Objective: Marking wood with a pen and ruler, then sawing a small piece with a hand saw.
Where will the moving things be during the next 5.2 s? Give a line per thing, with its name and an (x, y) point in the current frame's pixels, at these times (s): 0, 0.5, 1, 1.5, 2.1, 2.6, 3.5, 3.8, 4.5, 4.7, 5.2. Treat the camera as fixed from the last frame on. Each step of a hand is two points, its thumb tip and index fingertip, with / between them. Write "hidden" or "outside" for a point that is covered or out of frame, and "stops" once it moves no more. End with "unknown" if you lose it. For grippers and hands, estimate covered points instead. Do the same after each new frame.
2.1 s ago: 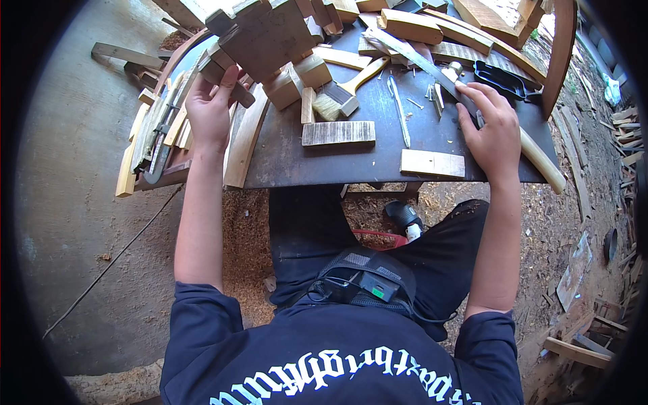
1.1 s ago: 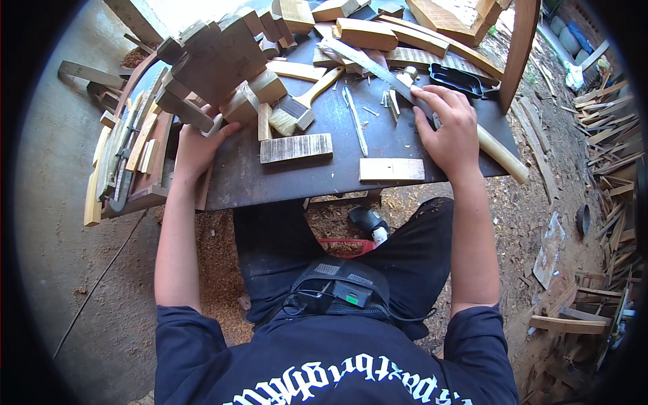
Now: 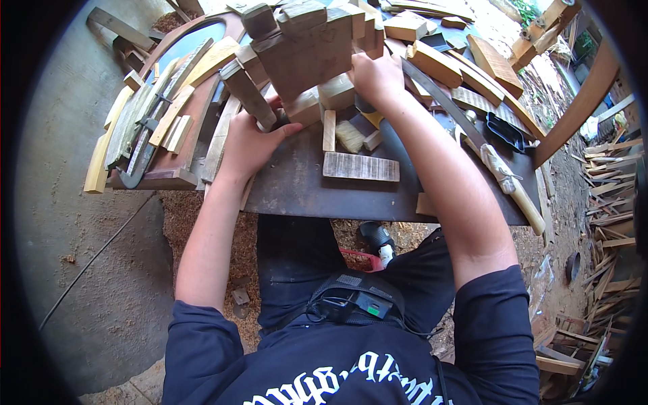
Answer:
left hand: (298, 127)/(281, 100) (299, 128)/(283, 100) (298, 124)/(285, 102) (297, 127)/(287, 99) (280, 127)/(270, 99) (281, 113)/(277, 97) (279, 125)/(283, 113) (275, 117)/(275, 102) (165, 144)/(150, 131) (171, 146)/(166, 138) (175, 140)/(167, 136)
right hand: (351, 70)/(354, 70) (359, 74)/(359, 73) (362, 104)/(358, 100) (321, 149)/(320, 145) (327, 137)/(330, 131) (300, 127)/(315, 110) (296, 113)/(327, 104) (297, 116)/(329, 97) (355, 281)/(354, 272) (379, 275)/(378, 270) (395, 251)/(393, 249)

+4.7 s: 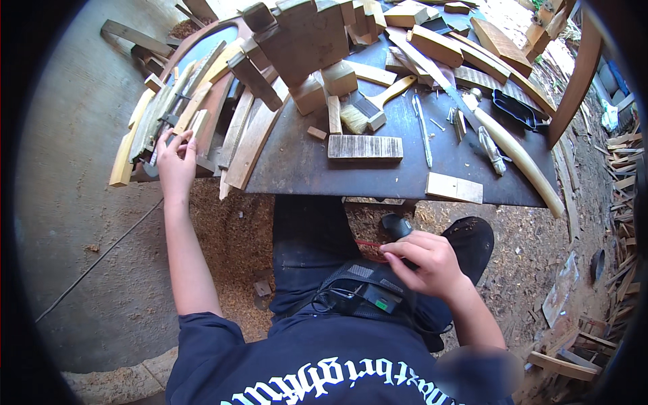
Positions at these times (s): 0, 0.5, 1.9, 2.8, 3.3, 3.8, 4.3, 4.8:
metal C-clamp: (169, 116) (169, 116) (169, 116) (169, 116) (169, 116) (156, 147) (127, 123) (292, 264)
yellowish wooden strip: (192, 107) (197, 105) (321, 152) (245, 150) (184, 131) stops
left hand: (192, 138)/(187, 131) (196, 133)/(189, 129) (256, 141)/(258, 120) (197, 149)/(206, 143) (177, 153)/(173, 156) (154, 156)/(156, 168) (108, 123)/(106, 132) (158, 246)/(183, 198)
right hand: (389, 258)/(387, 251) (412, 240)/(411, 237) (410, 236)/(408, 236) (414, 239)/(412, 239) (413, 238)/(410, 237) (412, 239)/(409, 237) (414, 239)/(410, 235) (404, 274)/(405, 222)

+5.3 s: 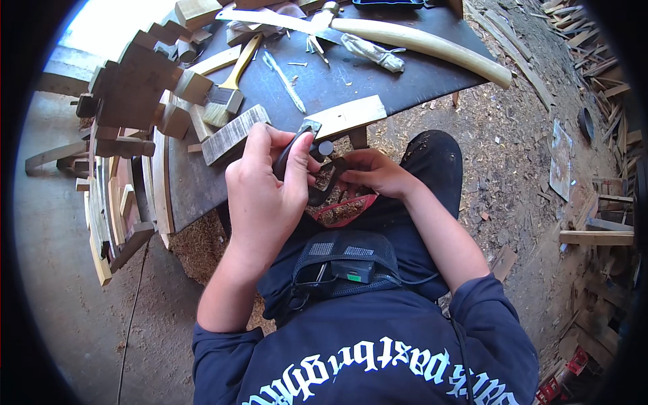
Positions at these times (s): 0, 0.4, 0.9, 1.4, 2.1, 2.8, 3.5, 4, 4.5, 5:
metal C-clamp: (312, 167) (315, 173) (316, 168) (304, 172) (298, 174) (302, 170) (295, 173) stops
left hand: (309, 139)/(298, 148) (316, 155)/(302, 164) (315, 140)/(301, 148) (309, 131)/(294, 141) (302, 124)/(287, 136) (307, 118)/(290, 133) (304, 127)/(287, 136) stops
right hand: (340, 175)/(331, 167) (340, 185)/(329, 179) (342, 173)/(328, 157) (341, 165)/(335, 156) (340, 168)/(327, 156) (356, 158)/(338, 149) (339, 155)/(325, 148) (338, 159)/(325, 151) (341, 149)/(327, 155) (336, 155)/(321, 156)

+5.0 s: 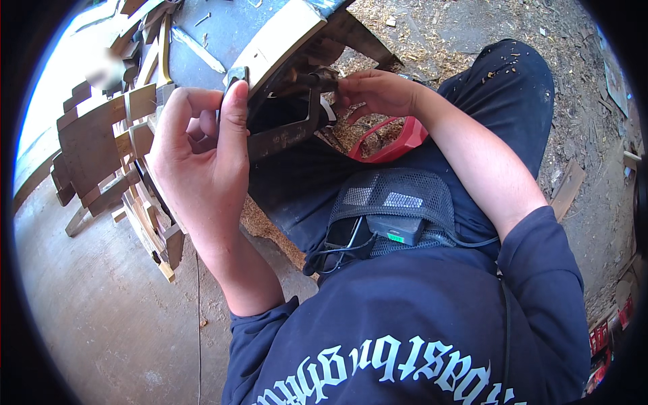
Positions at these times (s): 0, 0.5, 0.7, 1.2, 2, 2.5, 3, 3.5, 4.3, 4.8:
metal C-clamp: (281, 128) (280, 128) (277, 130) (277, 130) (277, 102) (269, 103) (274, 96) (283, 93) (272, 103) (268, 100)
left hand: (242, 86)/(227, 108) (240, 88)/(227, 108) (238, 92)/(225, 111) (230, 95)/(225, 115) (229, 96)/(225, 114) (241, 88)/(228, 112) (235, 91)/(221, 121) (248, 89)/(230, 119) (252, 89)/(236, 119) (254, 88)/(235, 120)
right hand: (341, 81)/(326, 87) (342, 78)/(325, 92) (336, 69)/(320, 82) (340, 88)/(320, 89) (332, 64)/(322, 86) (315, 95)/(302, 80) (311, 94)/(303, 53) (323, 85)/(306, 80) (324, 90)/(311, 84) (325, 98)/(308, 79)

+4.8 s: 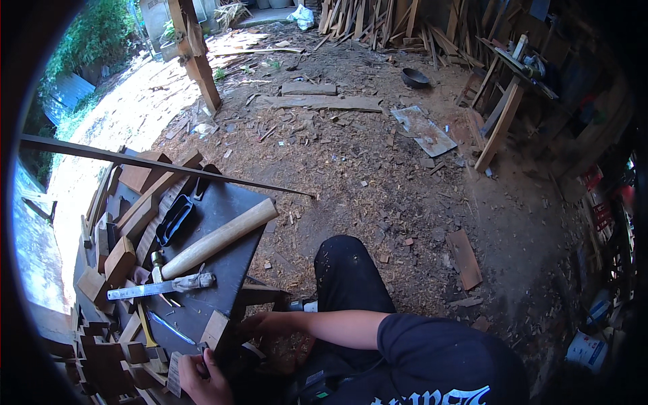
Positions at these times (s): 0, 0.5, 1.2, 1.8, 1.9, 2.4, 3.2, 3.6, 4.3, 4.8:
left hand: (209, 349)/(206, 365) (206, 350)/(203, 366) (206, 351)/(201, 365) (209, 351)/(205, 364) (210, 349)/(205, 362) (218, 355)/(203, 362) (220, 355)/(203, 356) (220, 356)/(199, 343) (219, 355)/(205, 355) (218, 356)/(205, 356)
right hand: (247, 345)/(231, 335) (242, 332)/(231, 327) (239, 335)/(231, 335) (254, 336)/(239, 333) (255, 334)/(241, 332) (248, 335)/(239, 336) (245, 331)/(236, 327) (250, 341)/(235, 334) stops

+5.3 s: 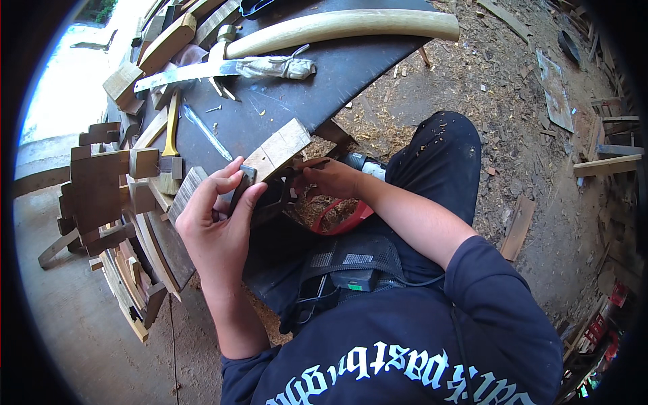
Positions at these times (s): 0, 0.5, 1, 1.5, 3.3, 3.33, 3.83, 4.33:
metal C-clamp: (247, 188) (244, 190) (251, 200) (245, 206) hidden hidden hidden hidden
flat pale wood block with pen lines: (275, 152) (275, 153) (286, 161) (279, 165) (316, 143) (318, 144) (317, 151) (309, 138)
left hand: (251, 188)/(237, 183) (260, 181)/(239, 182) (274, 185)/(242, 190) (268, 187)/(239, 194) (303, 165)/(279, 135) (304, 163)/(282, 132) (290, 170)/(276, 132) (292, 160)/(273, 130)
right hand: (299, 169)/(287, 173) (295, 138)/(290, 167) (297, 150)/(291, 160) (280, 164)/(276, 165) (327, 154)/(303, 128) (327, 153)/(302, 126) (329, 150)/(301, 120) (321, 144)/(304, 112)

